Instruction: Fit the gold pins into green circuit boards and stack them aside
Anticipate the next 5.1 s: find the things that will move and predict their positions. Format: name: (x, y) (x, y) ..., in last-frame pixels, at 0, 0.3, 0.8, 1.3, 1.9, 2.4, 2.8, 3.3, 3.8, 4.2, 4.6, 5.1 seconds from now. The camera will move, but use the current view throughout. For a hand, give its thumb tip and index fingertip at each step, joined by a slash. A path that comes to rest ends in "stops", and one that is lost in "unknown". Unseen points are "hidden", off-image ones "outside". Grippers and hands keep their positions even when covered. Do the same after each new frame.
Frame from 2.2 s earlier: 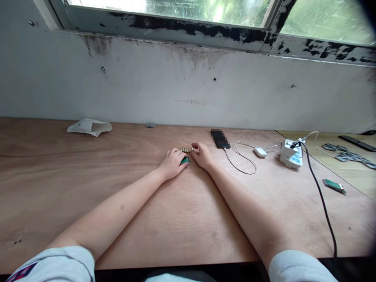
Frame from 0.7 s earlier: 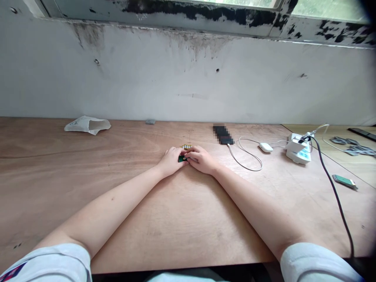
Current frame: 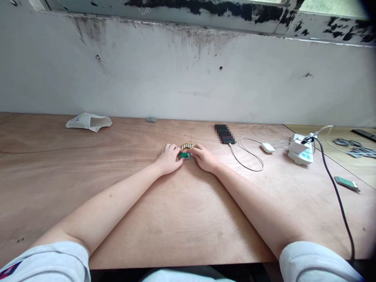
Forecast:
right hand: (194, 153)/(186, 150) (193, 152)/(191, 151) (192, 153)/(188, 152) (192, 153)/(186, 153) (191, 153)/(188, 154) (192, 154)/(189, 154) (191, 158)/(188, 155) (190, 161)/(188, 155) (193, 151)/(190, 151) (190, 154)/(190, 155) (190, 154)/(190, 142) (190, 156)/(196, 136)

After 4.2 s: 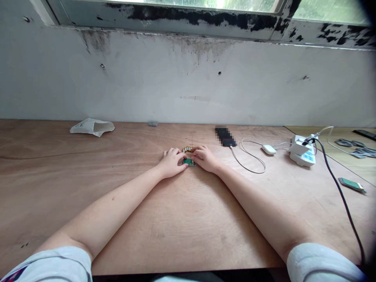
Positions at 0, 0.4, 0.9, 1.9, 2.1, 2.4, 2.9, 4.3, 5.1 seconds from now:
green circuit board: (188, 162) (189, 162) (190, 164) (180, 167) (182, 168) (193, 174) (279, 181) (355, 183) (355, 183)
green circuit board: hidden hidden outside outside outside (23, 163) hidden (175, 172) (182, 168)
right hand: (192, 157)/(191, 158) (192, 157)/(192, 145) (191, 159)/(197, 139) (191, 161)/(187, 157) (191, 166)/(187, 165) (208, 171)/(199, 166) (281, 180)/(274, 176) unknown

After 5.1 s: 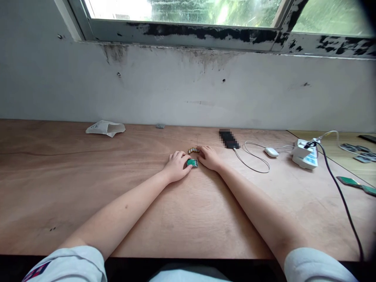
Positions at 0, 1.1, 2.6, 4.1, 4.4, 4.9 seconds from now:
small gold pin: (199, 150) (194, 158) (195, 156) (199, 152) (196, 154) (200, 152)
right hand: (200, 156)/(195, 149) (196, 161)/(192, 157) (199, 155)/(194, 155) (201, 150)/(201, 148) (196, 156)/(194, 153) (202, 149)/(199, 148)

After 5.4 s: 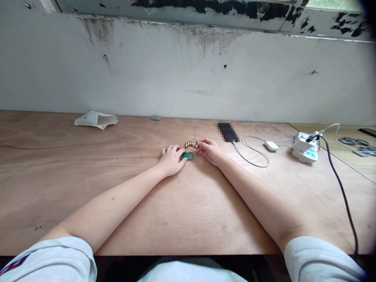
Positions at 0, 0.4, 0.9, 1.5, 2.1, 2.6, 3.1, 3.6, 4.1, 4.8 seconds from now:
small gold pin: (197, 146) (191, 152) (190, 154) (190, 152) (190, 153) (191, 152) (191, 153) (191, 154) (191, 156) hidden
right hand: (197, 143)/(197, 144) (191, 150)/(189, 152) (190, 154)/(187, 153) (188, 151)/(189, 152) (189, 150)/(192, 152) (189, 149)/(192, 152) (189, 152)/(189, 154) (190, 153)/(192, 155) (192, 158)/(190, 159) (190, 152)/(191, 140)

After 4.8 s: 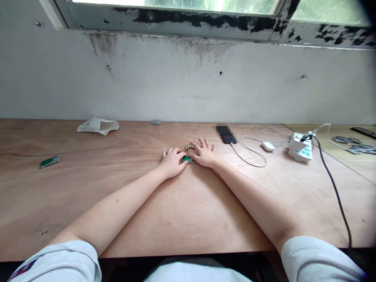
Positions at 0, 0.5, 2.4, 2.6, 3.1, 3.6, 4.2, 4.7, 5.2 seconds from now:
green circuit board: (187, 159) (186, 161) hidden (343, 172) stops
left hand: (188, 162)/(188, 157) (180, 158)/(184, 152) (174, 154)/(177, 154) (175, 154)/(177, 155) (173, 153)/(176, 153) (149, 145)/(148, 143) (86, 152)/(62, 153) (85, 151)/(67, 155) (132, 145)/(128, 144)
right hand: (190, 154)/(191, 142) (188, 163)/(186, 161) (303, 152)/(314, 157) (281, 159)/(288, 158) (203, 151)/(206, 151) (198, 148)/(196, 144) (199, 150)/(195, 147) stops

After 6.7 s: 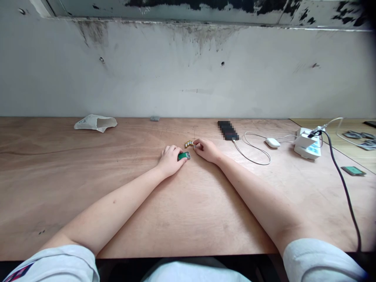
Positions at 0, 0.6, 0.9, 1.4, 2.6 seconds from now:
small gold pin: (194, 146) (188, 154) stops
right hand: (198, 149)/(194, 145) (191, 155)/(186, 152) (191, 152)/(185, 152) (189, 149)/(188, 153) (189, 154)/(189, 156)

